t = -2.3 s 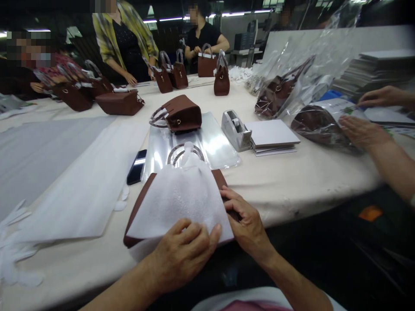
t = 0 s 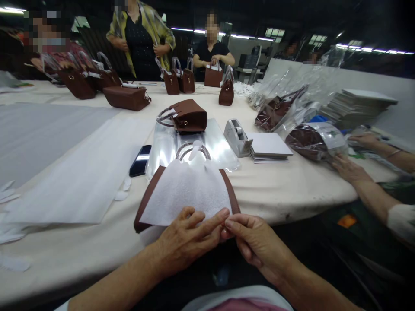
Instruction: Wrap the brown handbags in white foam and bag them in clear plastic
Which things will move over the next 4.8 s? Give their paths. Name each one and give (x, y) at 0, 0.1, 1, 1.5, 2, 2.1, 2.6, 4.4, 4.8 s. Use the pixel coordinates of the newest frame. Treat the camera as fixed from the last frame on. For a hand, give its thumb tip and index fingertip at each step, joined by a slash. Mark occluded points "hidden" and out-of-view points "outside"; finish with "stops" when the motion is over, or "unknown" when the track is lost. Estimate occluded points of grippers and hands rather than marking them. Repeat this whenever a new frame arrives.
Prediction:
brown handbag: (186, 199) (186, 198) (189, 199) (192, 208) (186, 209) (185, 209) (185, 207) hidden (192, 189)
white foam sheet: (187, 194) (187, 192) (190, 195) (193, 197) (187, 198) (186, 200) (184, 202) hidden (193, 188)
piece of clear tape: hidden hidden hidden hidden hidden hidden hidden (252, 140) (232, 161)
left hand: (211, 237)/(220, 232) (212, 236)/(221, 232) (212, 241)/(227, 236) (162, 250)/(154, 239) (151, 225)/(148, 232) (152, 225)/(147, 232) (148, 227)/(146, 211) unknown
right hand: (226, 218)/(224, 228) (225, 220)/(224, 229) (243, 224)/(248, 227) (148, 233)/(151, 189) (160, 225)/(141, 213) (160, 231)/(136, 222) (164, 245)/(141, 242) (253, 138)/(253, 141) unknown

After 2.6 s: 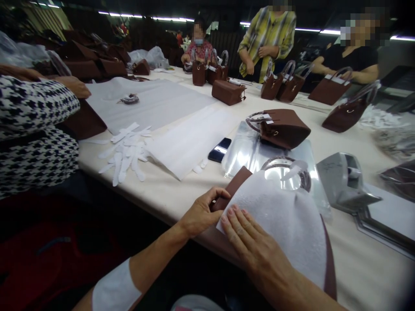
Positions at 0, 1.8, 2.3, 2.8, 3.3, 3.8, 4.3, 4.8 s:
brown handbag: (276, 225) hidden (267, 207) (272, 205) (271, 208) (271, 208) (268, 206) (267, 213)
white foam sheet: (280, 220) hidden (268, 208) (274, 203) (274, 207) (274, 209) (271, 207) (268, 210)
piece of clear tape: hidden (384, 198) (346, 209) (263, 232) (245, 235) (242, 243) hidden hidden
right hand: (242, 242)/(222, 222) (390, 195)/(385, 199) unknown

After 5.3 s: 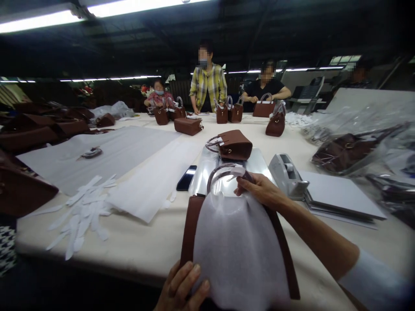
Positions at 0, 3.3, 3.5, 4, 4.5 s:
brown handbag: (239, 246) (260, 201) stops
white foam sheet: (239, 246) (260, 211) stops
left hand: (195, 288)/(205, 288) (216, 192)/(217, 183) (217, 191)/(216, 185) (216, 188)/(215, 185) (214, 177)/(212, 180)

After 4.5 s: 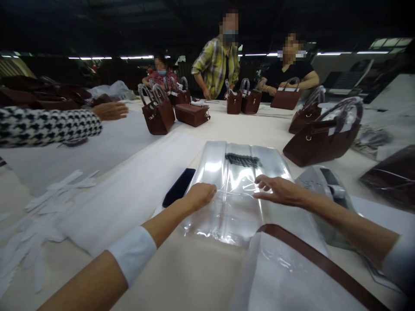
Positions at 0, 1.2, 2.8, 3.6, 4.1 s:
brown handbag: (302, 278) (302, 278) (302, 278) outside outside
white foam sheet: (292, 282) (292, 282) (292, 282) outside outside
clear plastic bag: (239, 190) (244, 191) (266, 190) (299, 227) hidden
left hand: (217, 193)/(214, 196) (231, 203)/(227, 206) (273, 199)/(277, 190) (282, 236)/(278, 229) outside
right hand: (256, 196)/(255, 189) (264, 208)/(275, 210) (262, 202)/(254, 194) outside unknown

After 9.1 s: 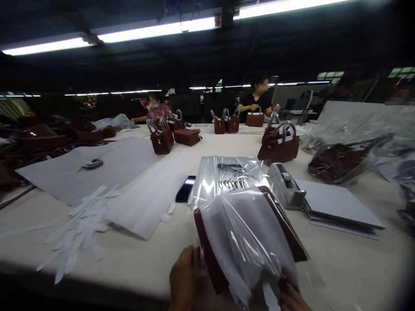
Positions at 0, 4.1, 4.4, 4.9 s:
clear plastic bag: (239, 216) (227, 227) (240, 228) (225, 221)
left hand: (199, 256)/(200, 263) (188, 239)/(190, 236) (211, 276)/(216, 289) (267, 263)/(262, 222)

